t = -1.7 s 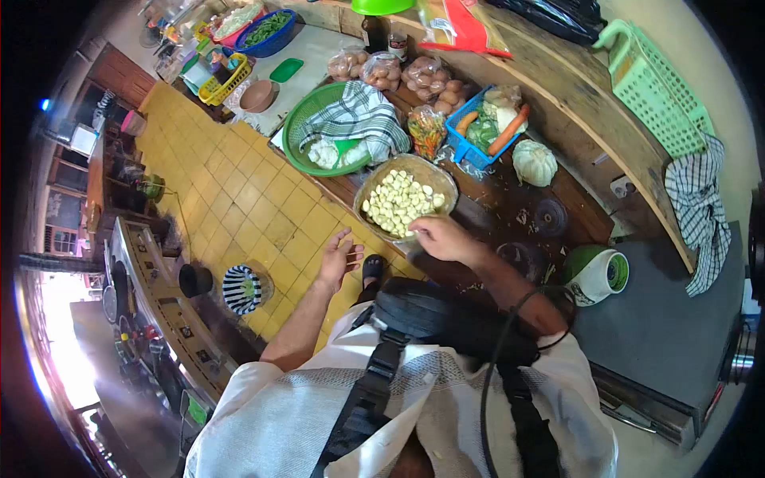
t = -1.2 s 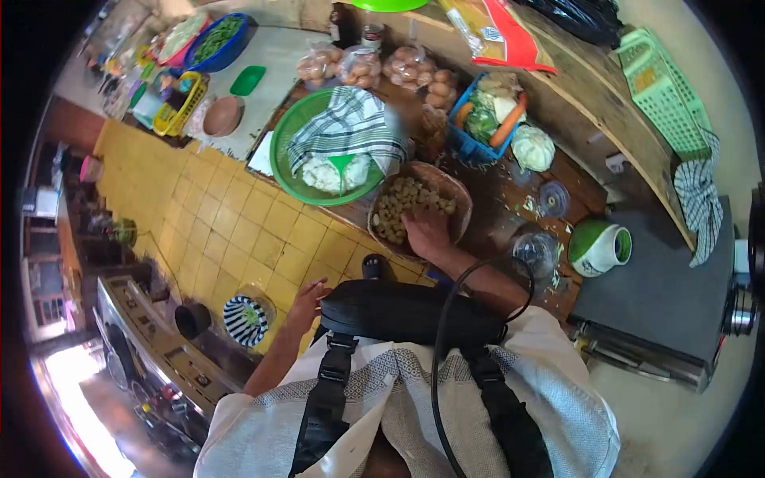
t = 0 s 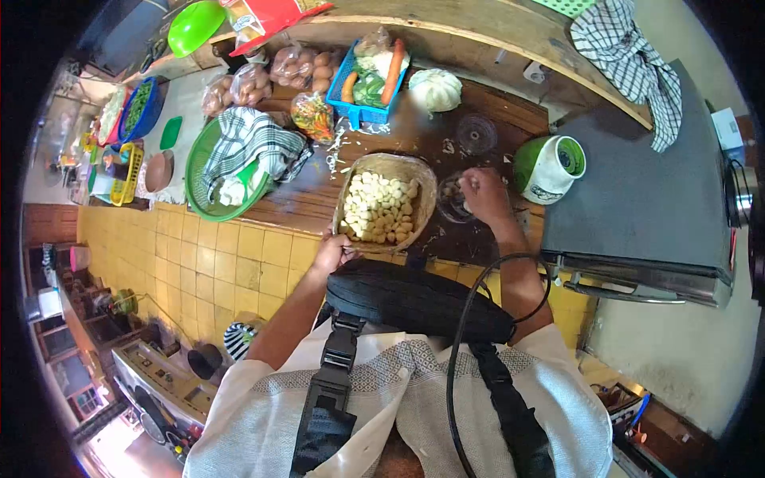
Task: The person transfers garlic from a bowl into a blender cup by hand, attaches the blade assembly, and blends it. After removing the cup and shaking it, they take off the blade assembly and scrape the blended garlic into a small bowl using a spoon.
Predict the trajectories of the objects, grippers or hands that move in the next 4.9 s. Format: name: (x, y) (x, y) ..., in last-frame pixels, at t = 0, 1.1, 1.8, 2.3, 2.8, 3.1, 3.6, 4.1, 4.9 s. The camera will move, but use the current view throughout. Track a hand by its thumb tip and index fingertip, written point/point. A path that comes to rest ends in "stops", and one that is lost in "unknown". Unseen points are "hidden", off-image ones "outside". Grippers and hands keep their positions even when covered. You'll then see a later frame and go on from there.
handful of peeled garlic cloves: hidden hidden (383, 209) (478, 182) hidden hidden hidden hidden hidden
left hand: (348, 238)/(346, 221) (355, 244)/(352, 224) (358, 254)/(366, 240) (357, 244)/(363, 239) (354, 244)/(362, 240) (360, 247)/(368, 238) (357, 243)/(350, 219) (359, 242)/(361, 231) (356, 254)/(354, 239)
right hand: (466, 178)/(468, 173) (367, 221)/(356, 209) (374, 208)/(372, 197) (465, 177)/(475, 167) (446, 179)/(452, 167) (368, 222)/(351, 198) (364, 212)/(355, 200) (410, 189)/(407, 188) (425, 190)/(421, 184)

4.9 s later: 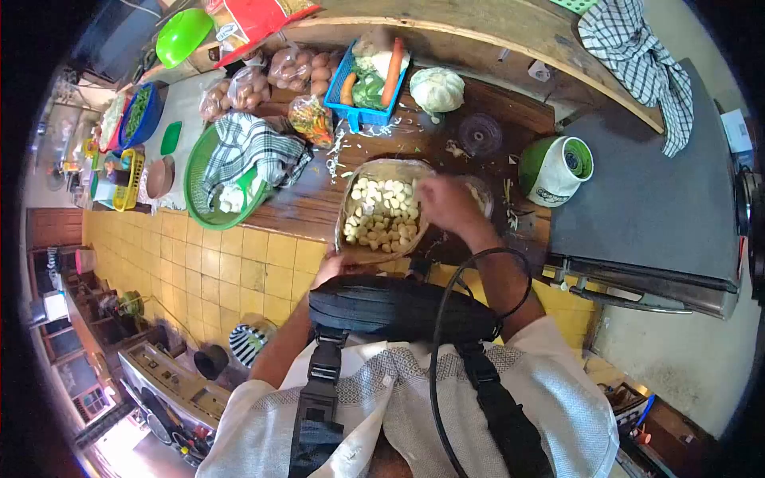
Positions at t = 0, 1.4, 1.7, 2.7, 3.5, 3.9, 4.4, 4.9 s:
plastic-lined woven garlic bowl: (385, 210) (360, 205) (374, 200) (387, 209) stops
handful of peeled garlic cloves: hidden hidden hidden hidden (418, 203) (459, 202) hidden hidden
left hand: (358, 260)/(356, 244) (346, 255)/(335, 239) (351, 252)/(347, 241) (367, 250)/(370, 227) (375, 263)/(364, 250) (372, 267)/(367, 248) (367, 262)/(367, 241) (368, 263)/(370, 241)
right hand: (426, 196)/(422, 189) (450, 152)/(454, 150) (487, 182)/(494, 179) (377, 240)/(377, 212) (409, 208)/(408, 192) (458, 198)/(459, 189) (397, 229)/(387, 209) (362, 250)/(353, 229)

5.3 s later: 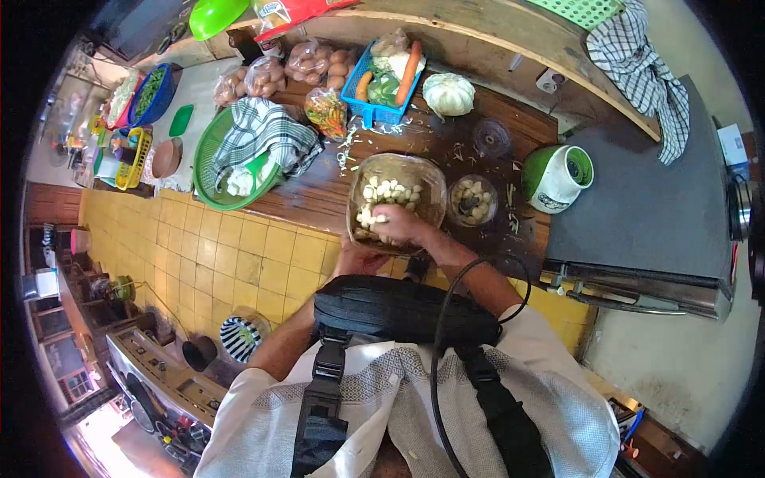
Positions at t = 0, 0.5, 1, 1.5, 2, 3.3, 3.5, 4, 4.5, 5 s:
plastic-lined woven garlic bowl: (397, 203) (397, 203) (395, 203) (395, 203) (395, 204) (394, 204) (395, 201) (378, 188) (239, 175) (127, 14)
handful of peeled garlic cloves: (378, 220) (480, 182) hidden hidden hidden hidden hidden hidden hidden hidden
left hand: (367, 234)/(372, 222) (370, 244)/(365, 223) (364, 243)/(357, 227) (364, 241)/(357, 223) (365, 242)/(355, 220) (368, 241)/(375, 233) (368, 244)/(378, 234) (359, 242)/(368, 229) (226, 268)/(235, 234) (97, 61)/(116, 49)
right hand: (372, 226)/(369, 223) (476, 185)/(477, 172) (481, 200)/(474, 184) (375, 203)/(372, 191) (395, 228)/(384, 210) (466, 189)/(471, 177) (473, 205)/(474, 191) (475, 206)/(476, 185) (478, 212)/(475, 192) (451, 184)/(451, 171)

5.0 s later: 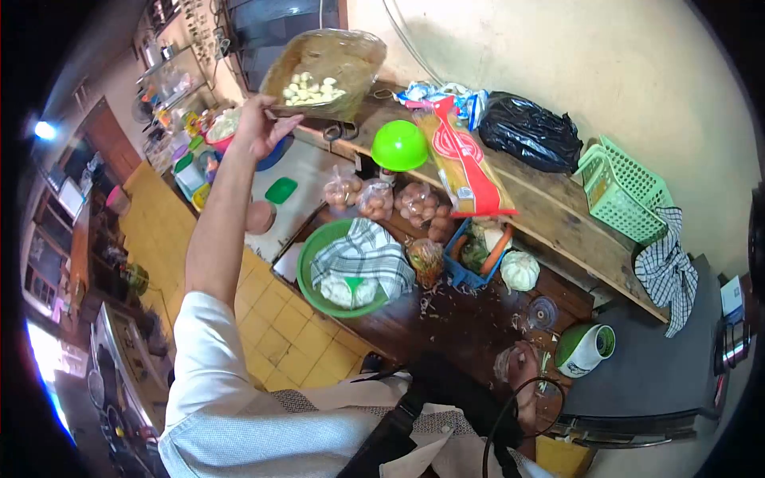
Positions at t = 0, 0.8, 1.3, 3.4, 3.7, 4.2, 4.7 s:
plastic-lined woven garlic bowl: (323, 75) (372, 79) stops
clear round blender lid: (541, 313) (541, 313) (541, 313) (542, 312) (561, 330) (555, 368) (525, 362)
left hand: (273, 94)/(290, 98) (273, 72)/(290, 73) (283, 149)/(307, 146) (355, 417)/(362, 416) (374, 410)/(379, 409) (505, 357)/(505, 351) (515, 349)/(513, 338)
right hand: (515, 351)/(519, 341) (528, 374)/(529, 378) (553, 367)/(553, 368) (542, 321)/(548, 314) (575, 332)/(573, 331) (583, 371)/(575, 362) (531, 384)/(529, 378)

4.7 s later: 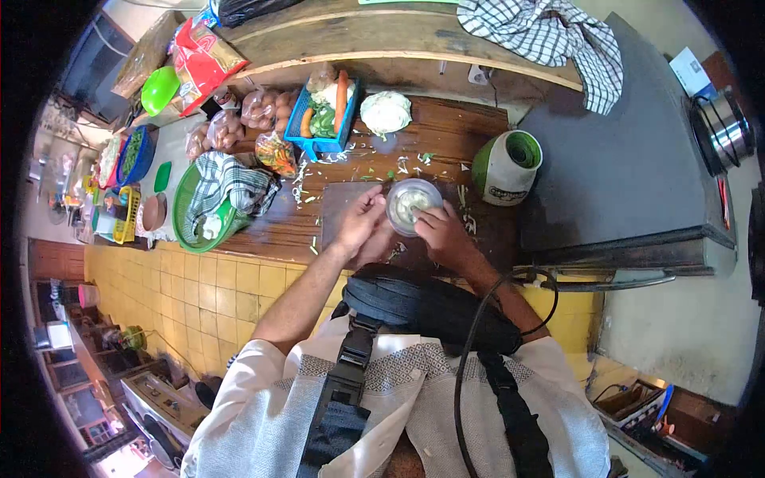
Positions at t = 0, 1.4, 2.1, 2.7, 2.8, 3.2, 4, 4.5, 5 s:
clear blender cup: (414, 210) (400, 221) (415, 213) stops
clear round blender lid: (415, 206) (399, 213) (409, 212) stops
steel and black blender motor with cord: (721, 131) (721, 131) (722, 134) hidden hidden (680, 301) (392, 324) (381, 242) (337, 216)
left hand: (383, 196)/(382, 184) (413, 232)/(397, 191) (367, 199)/(366, 172) unknown
right hand: (427, 231)/(419, 223) (412, 239)/(389, 188) unknown

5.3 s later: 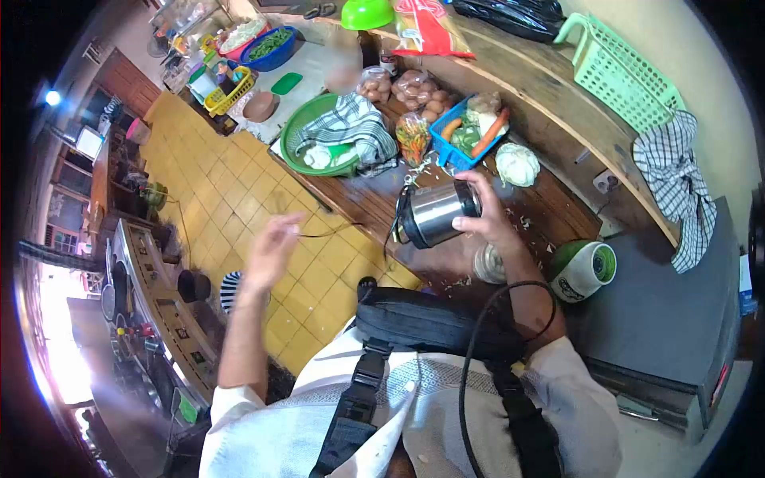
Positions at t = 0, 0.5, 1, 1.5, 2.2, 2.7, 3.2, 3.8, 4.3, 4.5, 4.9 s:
steel and black blender motor with cord: (438, 213) (419, 204) (446, 209) (499, 200) (462, 213) (471, 213) stops
left hand: (288, 224)/(292, 209) (390, 161)/(398, 175) (420, 145)/(412, 148) (221, 87)/(264, 51) (230, 155)/(232, 132) (252, 99)/(259, 61) (269, 146)/(272, 124) (397, 118)/(396, 81) (450, 106)/(449, 75) (449, 114)/(445, 85) (415, 147)/(411, 120)
right hand: (455, 222)/(458, 175) (416, 231)/(428, 182) (446, 237)/(451, 196) (501, 219)/(525, 180) (460, 220)/(453, 190) (383, 242)/(380, 236) (520, 265)/(521, 246) (599, 198)/(592, 201) (601, 187)/(597, 186) (605, 181)/(600, 180) (601, 178)/(596, 175)

